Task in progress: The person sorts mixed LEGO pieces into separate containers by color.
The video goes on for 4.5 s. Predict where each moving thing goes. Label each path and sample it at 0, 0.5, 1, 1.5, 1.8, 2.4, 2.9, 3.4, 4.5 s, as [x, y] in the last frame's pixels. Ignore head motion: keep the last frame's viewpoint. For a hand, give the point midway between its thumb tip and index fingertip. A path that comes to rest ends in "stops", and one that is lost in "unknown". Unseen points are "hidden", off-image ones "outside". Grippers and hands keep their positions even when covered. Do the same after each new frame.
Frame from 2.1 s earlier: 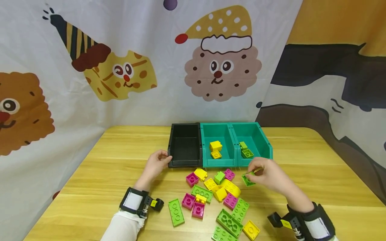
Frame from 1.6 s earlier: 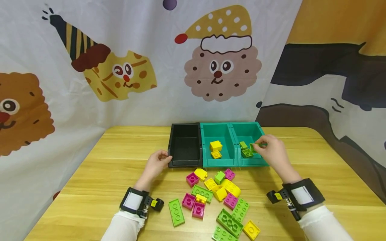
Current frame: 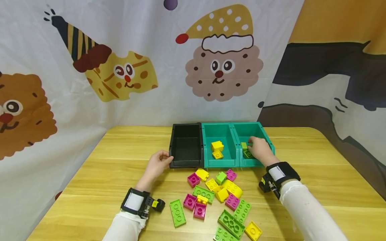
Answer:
right hand: [251, 145] [252, 140] [250, 148] [251, 157] [250, 160] [242, 197] [239, 208] [240, 212] [243, 209]

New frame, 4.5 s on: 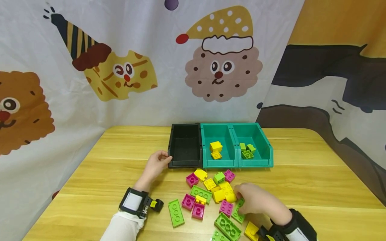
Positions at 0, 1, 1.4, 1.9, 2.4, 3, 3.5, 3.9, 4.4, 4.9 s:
green 2x4 studded plate: [239, 210] [238, 210] [238, 204] [236, 181] [248, 154] [247, 136] [244, 141] [243, 143] [243, 144] [247, 152]
right hand: [242, 209] [238, 210] [239, 208] [236, 183] [251, 154] [251, 135] [248, 143] [247, 144] [247, 144] [249, 139]

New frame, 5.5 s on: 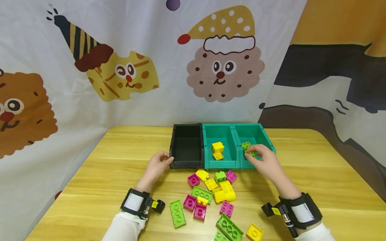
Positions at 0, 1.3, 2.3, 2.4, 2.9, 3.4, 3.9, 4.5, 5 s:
flat yellow square brick: [255, 232] [252, 232] [244, 216] [244, 213] [239, 186] [239, 167] [222, 152] [216, 154] [214, 152]
right hand: [249, 153] [250, 223] [246, 220] [245, 219] [239, 189] [239, 169] [224, 154] [217, 159] [216, 158]

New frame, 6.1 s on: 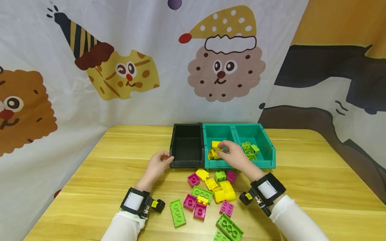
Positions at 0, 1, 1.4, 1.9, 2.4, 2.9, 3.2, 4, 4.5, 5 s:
magenta square brick: [231, 176] [231, 176] [231, 176] [231, 178] [235, 182] [237, 181] [236, 180] [233, 167] [207, 145] [191, 147]
right hand: [219, 151] [232, 172] [231, 178] [231, 181] [234, 185] [235, 184] [234, 184] [230, 168] [205, 147] [189, 149]

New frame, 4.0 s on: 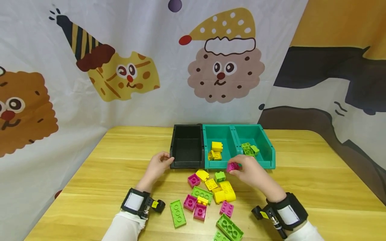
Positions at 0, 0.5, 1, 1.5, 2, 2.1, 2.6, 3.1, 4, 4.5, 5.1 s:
magenta square brick: [233, 167] [207, 146] [191, 148] [189, 153] [187, 157] [187, 157] [188, 158] stops
right hand: [230, 169] [205, 147] [189, 149] [189, 156] [189, 157] [189, 157] [186, 157] [191, 156] [221, 173] [224, 180] [222, 199]

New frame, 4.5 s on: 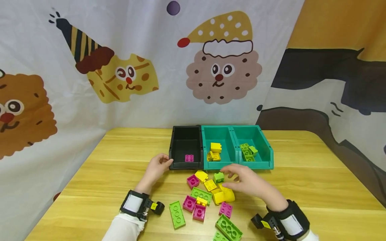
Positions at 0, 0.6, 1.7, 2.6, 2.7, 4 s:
long rounded yellow brick: [227, 192] [228, 193] [226, 191] [227, 191] [227, 191] [226, 176]
right hand: [223, 180] [221, 199] [220, 193] [223, 190] [225, 187] [226, 177]

